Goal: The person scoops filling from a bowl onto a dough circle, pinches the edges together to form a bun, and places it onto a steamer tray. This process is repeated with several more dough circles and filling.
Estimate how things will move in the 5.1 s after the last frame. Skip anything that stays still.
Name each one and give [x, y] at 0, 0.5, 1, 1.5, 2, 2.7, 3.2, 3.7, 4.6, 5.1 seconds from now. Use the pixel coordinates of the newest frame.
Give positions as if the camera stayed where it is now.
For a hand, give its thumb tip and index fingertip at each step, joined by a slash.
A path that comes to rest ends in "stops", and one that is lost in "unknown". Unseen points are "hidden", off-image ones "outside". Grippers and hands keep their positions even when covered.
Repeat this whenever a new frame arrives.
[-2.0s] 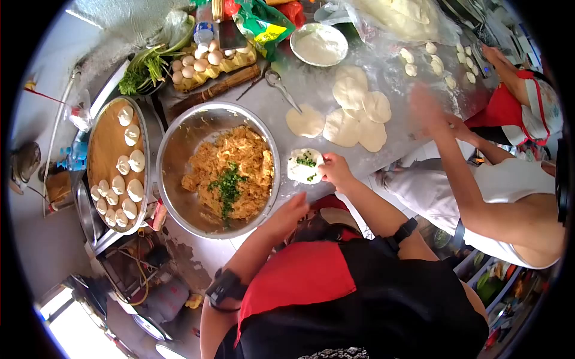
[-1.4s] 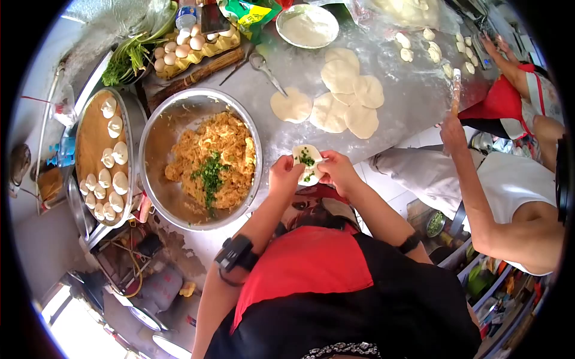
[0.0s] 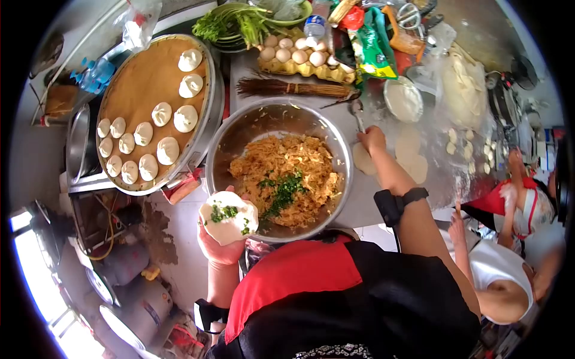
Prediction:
dough wrapper with scallions (bun): [228, 217] [216, 205] [215, 215] [214, 213] [221, 208] [249, 206] [249, 211] [246, 214] [247, 220] [244, 225]
metal spoon: [358, 115] [284, 208] [272, 207] [272, 217] [289, 207] [262, 193] [260, 198] [293, 177] [278, 190] [280, 198]
left hand: [199, 211]/[217, 190] [189, 201]/[206, 179] [195, 208]/[207, 194] [194, 207]/[204, 193] [196, 200]/[213, 190] [235, 194]/[247, 184] [250, 212]/[251, 193] [245, 217]/[250, 195] [253, 235]/[254, 203] [250, 246]/[248, 203]
right hand: [362, 135]/[367, 133] [319, 209]/[307, 204] [294, 217]/[290, 212] [290, 226]/[285, 221] [305, 218]/[296, 209] [289, 232]/[278, 216] [289, 227]/[278, 211] [310, 210]/[304, 194] [274, 216]/[267, 209] [272, 226]/[270, 222]

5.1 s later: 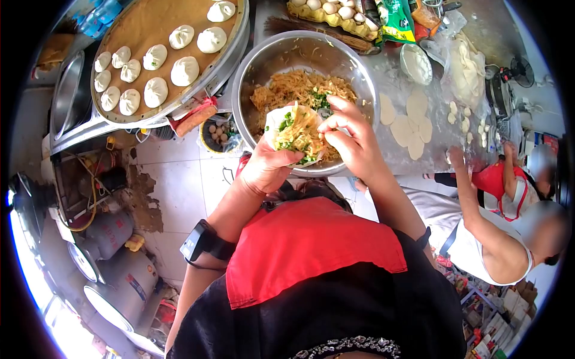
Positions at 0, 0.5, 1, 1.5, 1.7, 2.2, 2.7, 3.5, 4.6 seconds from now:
dough wrapper with scallions (bun): [294, 134] [294, 139] [284, 138] [274, 135] [281, 135] [290, 136] [304, 143] [303, 145] [312, 161]
metal spoon: [327, 114] [324, 115] [333, 122] [348, 127] stops
left hand: [302, 157]/[299, 111] [303, 163]/[299, 114] [289, 159]/[288, 114] [274, 155]/[275, 113] [281, 154]/[283, 113] [271, 140]/[290, 112] [279, 120]/[310, 114] [312, 155]/[317, 125] [314, 174]/[322, 155]
right hand: [330, 134]/[326, 131] [319, 138]/[321, 138] [349, 136]/[345, 137] [340, 199]/[337, 198] [339, 233]/[337, 226] [421, 178]/[370, 171] [338, 169]/[342, 161] [329, 139]/[328, 133] [327, 152]/[326, 140]

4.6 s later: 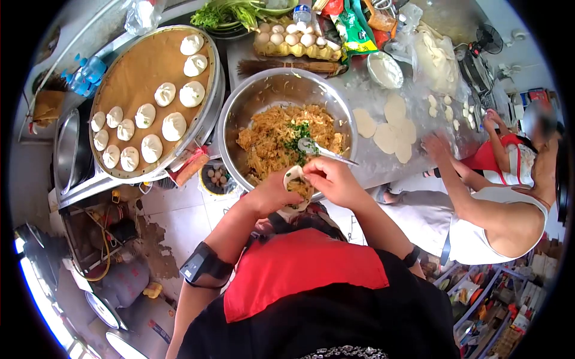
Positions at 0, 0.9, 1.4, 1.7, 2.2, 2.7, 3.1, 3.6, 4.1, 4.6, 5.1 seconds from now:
dough wrapper with scallions (bun): [296, 188] [308, 171] [302, 165] [299, 166] [282, 169] [291, 175] [296, 186] [302, 187] [300, 184] [301, 186] [294, 194]
left hand: [301, 200]/[306, 181] [306, 178]/[311, 163] [296, 158]/[306, 149] [295, 160]/[303, 150] [282, 169]/[284, 153] [291, 170]/[296, 161] [301, 187]/[308, 178] [302, 192]/[310, 179] [300, 179]/[307, 165] [296, 178]/[299, 170] [290, 155]/[312, 178]
right hand: [308, 178]/[305, 168] [323, 161]/[322, 156] [326, 165]/[327, 155] [309, 179]/[311, 164] [324, 151]/[326, 143] [305, 171]/[305, 165] [308, 182]/[308, 173] [313, 181]/[313, 175] [313, 182]/[314, 176] [311, 187]/[309, 178] [303, 199]/[302, 192]

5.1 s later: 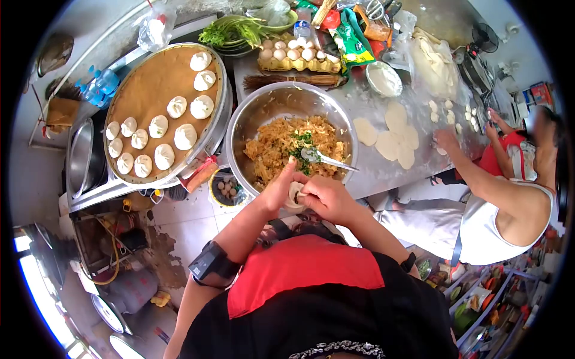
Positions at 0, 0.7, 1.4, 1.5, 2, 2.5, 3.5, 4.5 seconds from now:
dough wrapper with scallions (bun): [296, 196] [291, 190] [283, 185] [281, 183] [280, 178] [325, 174] [122, 107] [118, 111]
left hand: [291, 160]/[313, 181] [270, 158]/[307, 170] [269, 156]/[293, 169] [266, 155]/[291, 166] [256, 152]/[280, 160] [343, 184]/[319, 157] [113, 93]/[117, 101] [122, 111]/[119, 104]
right hand: [303, 200]/[302, 193] [300, 190]/[299, 186] [287, 192]/[284, 182] [286, 190]/[283, 181] [297, 188]/[301, 147] [350, 150]/[309, 154] [280, 151]/[264, 150] [244, 144]/[230, 147]

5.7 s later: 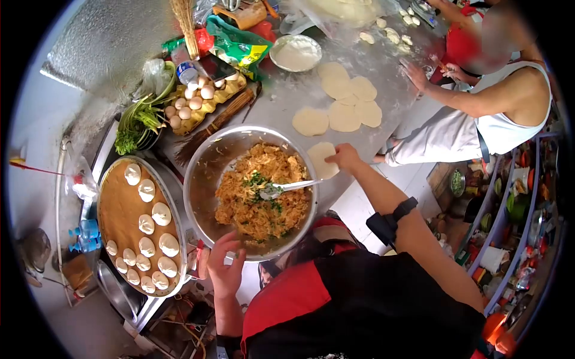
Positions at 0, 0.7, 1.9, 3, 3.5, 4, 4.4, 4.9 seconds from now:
metal spoon: [286, 188] hidden [275, 191] [254, 220] [276, 233] [248, 227] [246, 218] [277, 212]
plain round dough wrapper (bun): [323, 161] [292, 216] [209, 269] [199, 273] [205, 268] [228, 249] [222, 250] [221, 263]
left hand: [242, 253]/[238, 243] [236, 221]/[275, 197] [182, 282]/[187, 251] [183, 280]/[184, 261] [189, 273]/[191, 255] [213, 244]/[220, 227] [215, 244]/[218, 228] [227, 259]/[219, 239]
right hand: [326, 164]/[333, 152] [305, 205]/[290, 187] [295, 191]/[292, 187] [271, 227]/[265, 221] [287, 232]/[284, 233] [270, 236]/[259, 227] [275, 230]/[260, 221] [295, 212]/[291, 207]

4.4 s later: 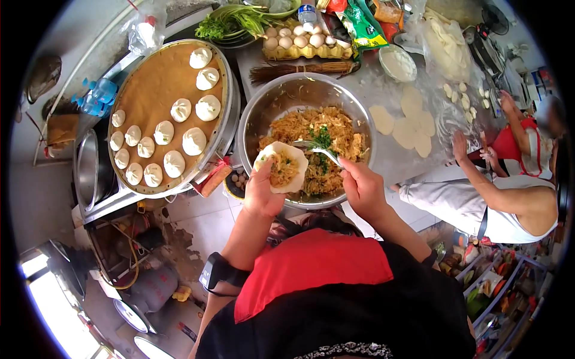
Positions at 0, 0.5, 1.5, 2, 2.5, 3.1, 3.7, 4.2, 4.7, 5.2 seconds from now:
metal spoon: [322, 152] [328, 170] [351, 170] stops
plain round dough wrapper (bun): [281, 167] [282, 175] [311, 187] [317, 188] [324, 186] [319, 183] [320, 188] [328, 184] [331, 178] [329, 190]
left hand: [269, 159]/[279, 147] [280, 179]/[281, 156] [312, 188]/[315, 173] [317, 189]/[321, 177] [318, 183]/[322, 172] [318, 176]/[323, 164] [321, 191]/[323, 178] [323, 183]/[326, 167] [314, 149]/[337, 161] [307, 150]/[341, 166]
right hand: [347, 175]/[342, 159] [348, 177]/[346, 171] [326, 179]/[325, 176] [329, 180]/[329, 176] [336, 182]/[335, 175] [337, 182]/[337, 176] [334, 187]/[335, 183] [337, 184]/[338, 178] [339, 177]/[341, 173] [338, 189]/[336, 180]

